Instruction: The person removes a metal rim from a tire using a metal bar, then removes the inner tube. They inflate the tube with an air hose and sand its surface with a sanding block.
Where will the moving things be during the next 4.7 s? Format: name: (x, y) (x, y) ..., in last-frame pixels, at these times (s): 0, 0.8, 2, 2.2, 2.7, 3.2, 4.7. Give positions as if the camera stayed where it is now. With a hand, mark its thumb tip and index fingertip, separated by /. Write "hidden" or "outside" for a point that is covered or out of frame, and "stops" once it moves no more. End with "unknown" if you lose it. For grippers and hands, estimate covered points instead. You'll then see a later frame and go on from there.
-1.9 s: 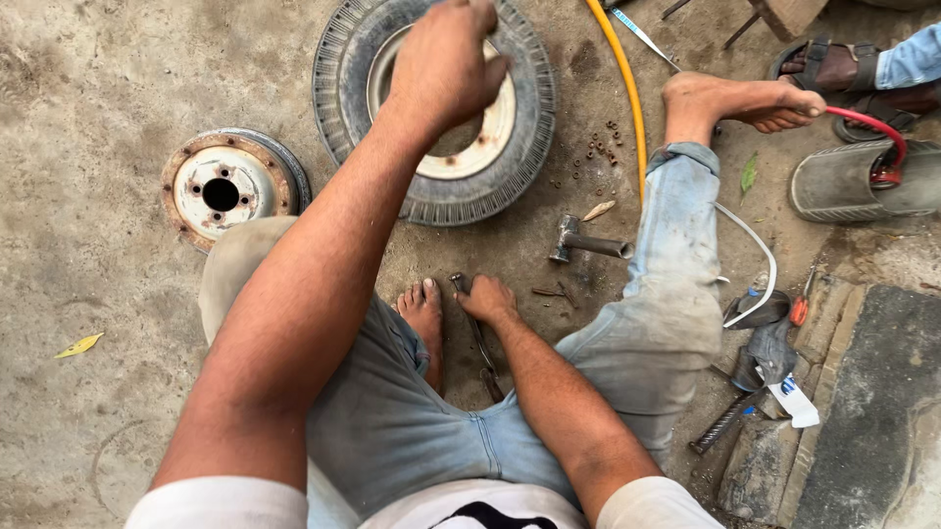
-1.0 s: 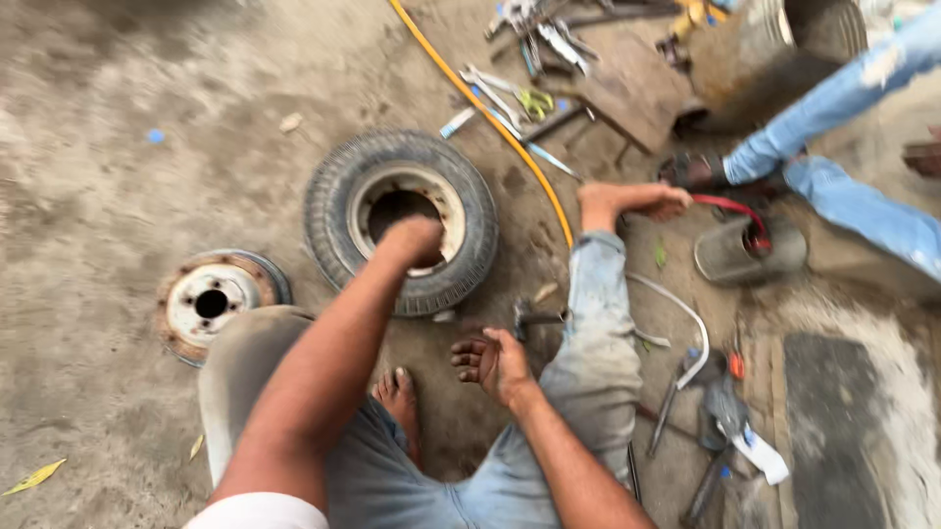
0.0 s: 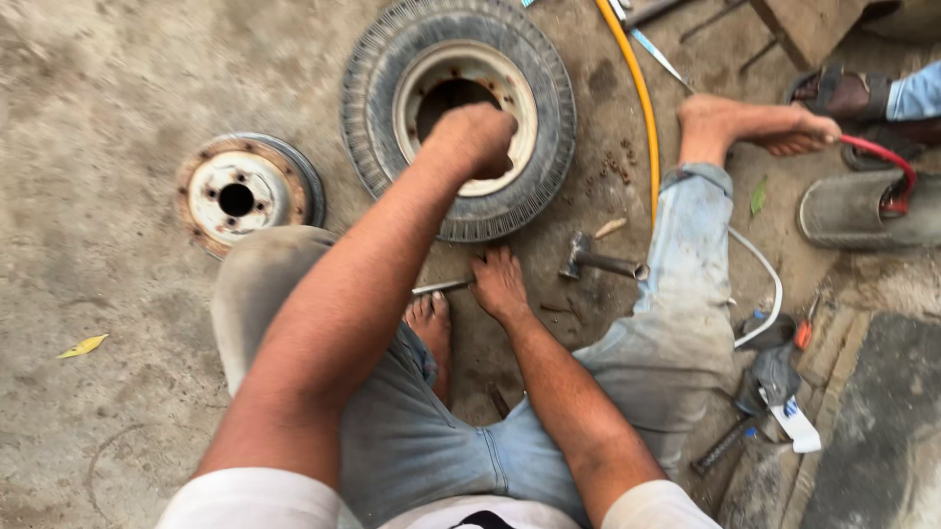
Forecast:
small worn tire: (457, 118) (463, 117) (454, 112) (455, 107) (458, 117) (450, 98) (443, 99)
cream metal rim half with wide opening: (465, 118) (471, 117) (461, 110) (462, 105) (464, 115) (457, 98) (450, 97)
flat-tipped steel pry bar: (444, 285) (579, 286) (529, 230) (515, 221) (507, 245) (529, 219) (543, 225)
left hand: (497, 157)/(498, 144) (486, 165)/(489, 156) (497, 209)/(466, 175) (497, 210)/(465, 177) (491, 200)/(460, 180) (482, 197)/(453, 159) (488, 183)/(464, 153)
right hand: (476, 282)/(475, 264) (594, 239)/(586, 247) (539, 260)/(542, 242) (514, 246)/(518, 231) (503, 279)/(516, 248) (527, 246)/(533, 215) (547, 263)/(553, 234)

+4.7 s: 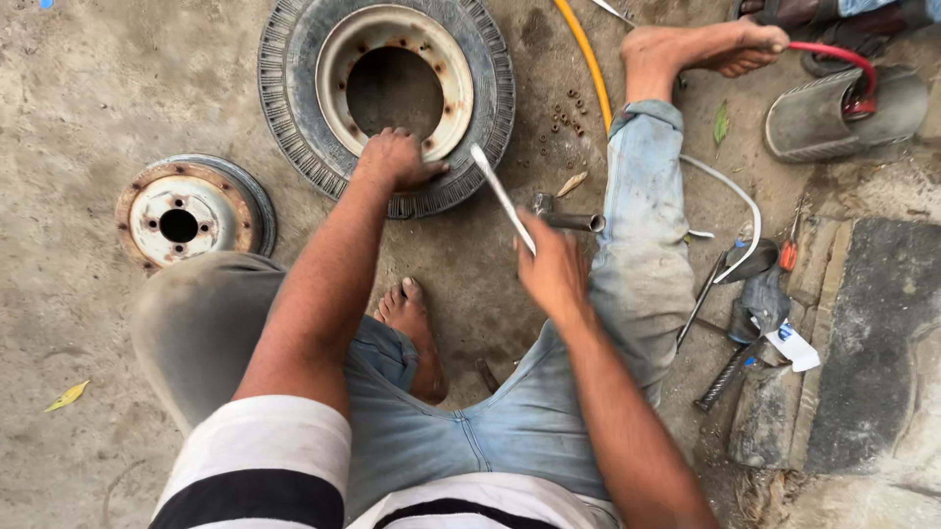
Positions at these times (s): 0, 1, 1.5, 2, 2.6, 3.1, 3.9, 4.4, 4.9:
small worn tire: (387, 88) (396, 88) (386, 89) (404, 98) (412, 89) (412, 86) (413, 80) (389, 59) (399, 59)
cream metal rim half with wide opening: (394, 85) (403, 88) (393, 86) (411, 95) (420, 86) (417, 81) (420, 82) (396, 53) (406, 54)
flat-tipped steel pry bar: (506, 203) (478, 206) (502, 182) (468, 187) (480, 216) (499, 198) (475, 214) (497, 153) (469, 136)
left hand: (450, 168)/(422, 140) (439, 168)/(397, 150) (452, 151)/(410, 149) (453, 180)/(423, 158) (453, 174)/(424, 145) (463, 159)/(437, 132) (445, 174)/(418, 135) (454, 127)/(417, 112) (450, 163)/(426, 130)
right hand: (518, 241)/(520, 210) (482, 229)/(497, 241) (515, 209)/(519, 190) (472, 201)/(474, 202) (481, 237)/(493, 244) (520, 226)/(518, 210) (472, 243)/(483, 246) (505, 181)/(518, 162) (486, 134)/(487, 135)

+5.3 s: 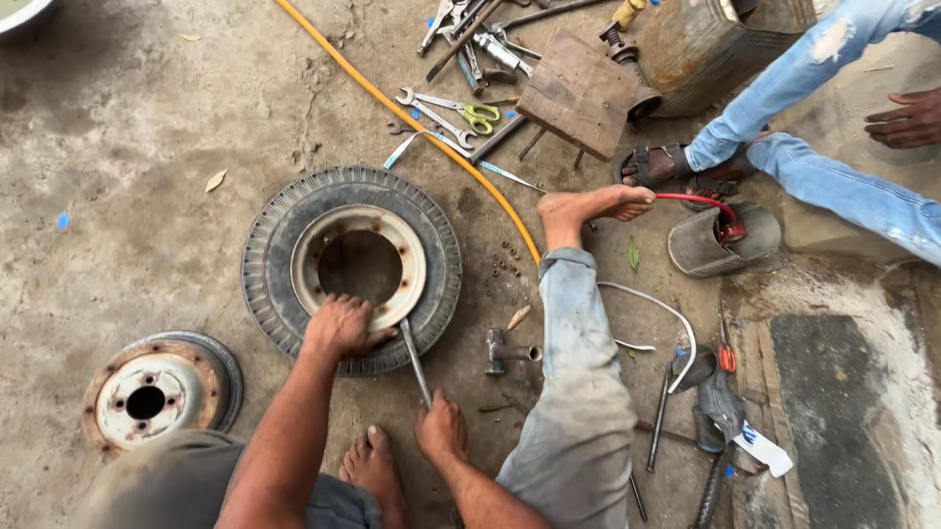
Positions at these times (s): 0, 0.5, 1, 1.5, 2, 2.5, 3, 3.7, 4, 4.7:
cream metal rim half with wide opening: (357, 267) (351, 255) (364, 258) (357, 258) (358, 258) (364, 263) (361, 265) (370, 305) (323, 337) (143, 330)
flat-tipped steel pry bar: (418, 367) (443, 330) (406, 334) (418, 356) (426, 355) (411, 365) (422, 373) (429, 381) (434, 428) (434, 428)
left hand: (394, 333)/(370, 310) (405, 302)/(377, 292) (392, 329)/(373, 309) (387, 324)/(356, 310) (392, 318)/(362, 304) (397, 350)/(382, 311) (392, 330)/(384, 311) (367, 362)/(346, 340) (275, 392)/(286, 366) (354, 363)/(338, 342)
right hand: (421, 402)/(433, 399) (454, 356)/(464, 343) (403, 340)/(417, 338) (428, 389)/(439, 387) (438, 388)/(448, 382) (426, 386)/(433, 376) (432, 394)/(439, 392) (441, 403)/(454, 397) (426, 388)/(433, 375) (467, 347)/(468, 344)

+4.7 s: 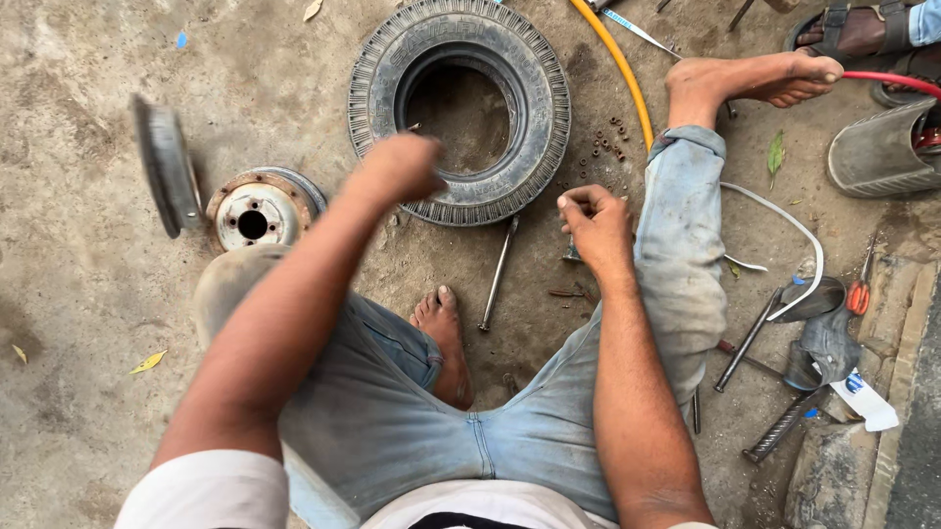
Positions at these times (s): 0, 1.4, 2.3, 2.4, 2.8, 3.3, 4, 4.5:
small worn tire: (459, 110) hidden (493, 161) (494, 162) (487, 154) (482, 159) (480, 156) (488, 175)
right hand: (560, 200)/(563, 198) (607, 167)/(595, 185) (529, 168)/(460, 169) (522, 168)/(451, 174) (517, 162)/(448, 160) (521, 164)/(449, 157) (528, 162)/(460, 151) (490, 165)/(447, 155)

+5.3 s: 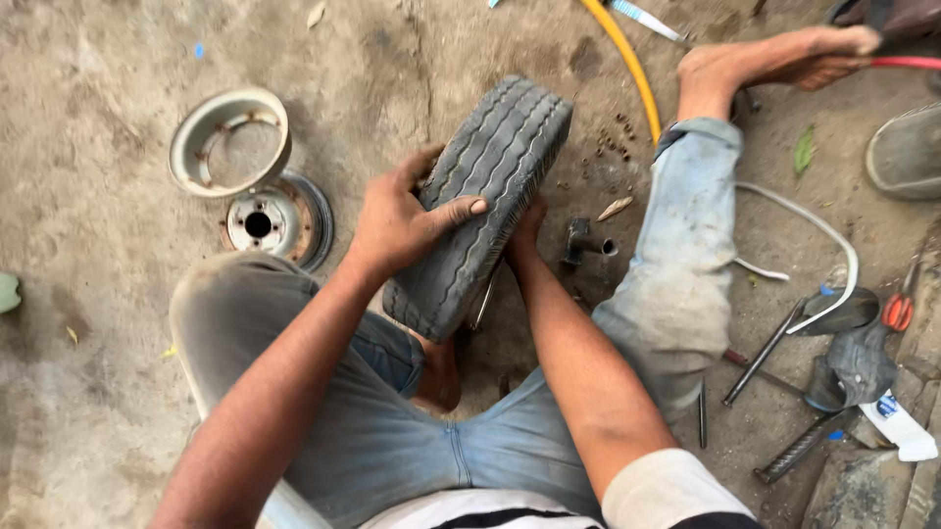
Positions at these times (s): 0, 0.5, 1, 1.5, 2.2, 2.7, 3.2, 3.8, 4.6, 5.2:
small worn tire: (478, 206) (461, 166) (453, 170) (495, 155) (471, 184) hidden hidden (384, 159) stops
grey rubber inner tube: hidden (479, 216) (470, 243) (506, 278) (475, 335) (799, 439) (778, 394) (545, 229) (520, 215) (519, 214)
dark rectangular rubber flap: hidden hidden hidden hidden hidden (551, 405) (555, 346) (498, 266) (491, 243) (541, 204)
left hand: (484, 211)/(439, 146) (478, 165)/(406, 86) (436, 169)/(378, 104) (533, 173)/(485, 89) (535, 223)/(512, 128) unknown
right hand: (526, 183)/(518, 181) (522, 163)/(510, 161) (524, 195)/(487, 200) (570, 263)/(522, 245) (517, 302)/(487, 287) (894, 480)/(879, 457) (930, 413)/(897, 386) (588, 280)/(553, 224) (467, 259)/(504, 216) (548, 221)/(542, 204)

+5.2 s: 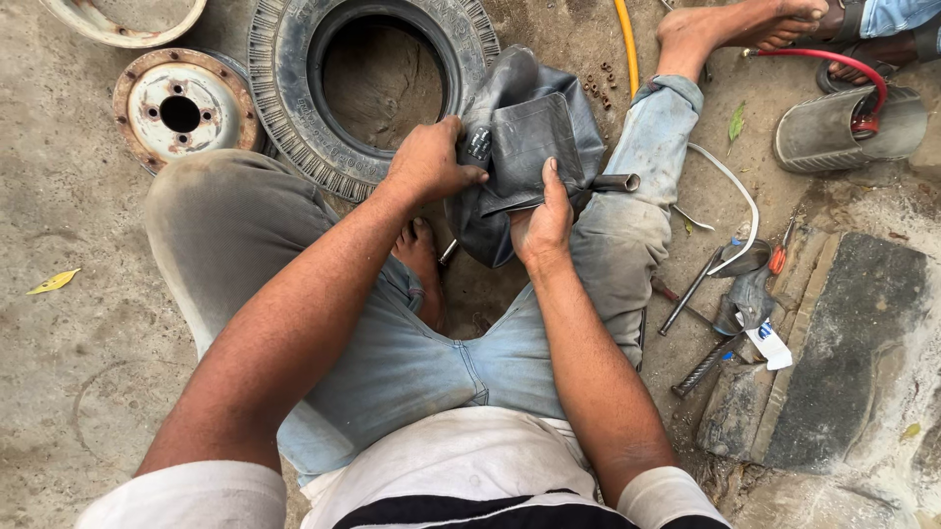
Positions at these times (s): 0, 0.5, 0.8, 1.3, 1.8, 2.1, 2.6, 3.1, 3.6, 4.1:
grey rubber inner tube: (522, 154) (514, 154) (528, 150) (474, 127) (393, 123) (386, 94) (375, 113) (347, 77) (327, 40) (438, 101)
dark rectangular rubber flap: (532, 150) (558, 151) (717, 149) (810, 339) (634, 279) stops
left hand: (481, 179)/(457, 139) (449, 154)/(446, 141) (464, 150)/(441, 141) (420, 58)/(401, 75) (328, 41)/(319, 35) (390, 74)/(388, 57) (401, 120)/(392, 105) (413, 100)/(388, 85) (409, 41)/(406, 55) (441, 144)/(434, 135)
right hand: (554, 162)/(537, 149) (591, 157)/(570, 147) (756, 184)/(744, 150) (821, 358)/(844, 352) (599, 329)/(620, 301) (555, 265)/(567, 241) (529, 223)/(533, 213) (541, 249)/(545, 241) (603, 257)/(608, 254) (699, 248)/(712, 247)

